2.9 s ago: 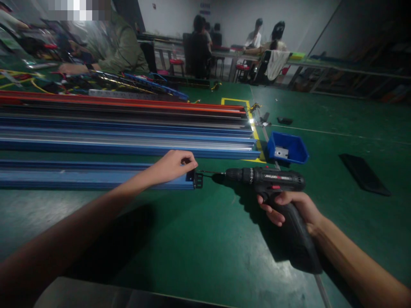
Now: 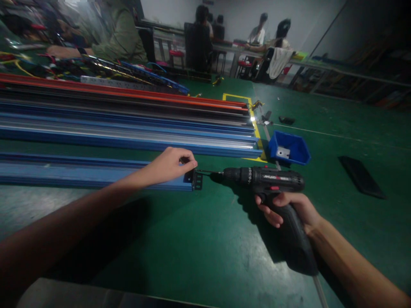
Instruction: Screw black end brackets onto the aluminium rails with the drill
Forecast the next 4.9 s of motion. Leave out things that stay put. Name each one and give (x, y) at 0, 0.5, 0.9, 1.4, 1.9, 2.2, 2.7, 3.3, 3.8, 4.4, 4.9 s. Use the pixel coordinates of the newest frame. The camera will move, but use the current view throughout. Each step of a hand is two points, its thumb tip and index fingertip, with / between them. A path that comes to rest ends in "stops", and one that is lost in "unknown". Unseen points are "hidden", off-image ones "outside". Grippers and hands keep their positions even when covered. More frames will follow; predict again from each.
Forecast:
black cordless drill: (277, 192) (275, 186) (273, 180) stops
right hand: (276, 203)/(259, 201) (276, 196)/(260, 196) (276, 187)/(256, 190) (267, 179)/(254, 189) (267, 181)/(258, 191) (266, 184)/(260, 193) stops

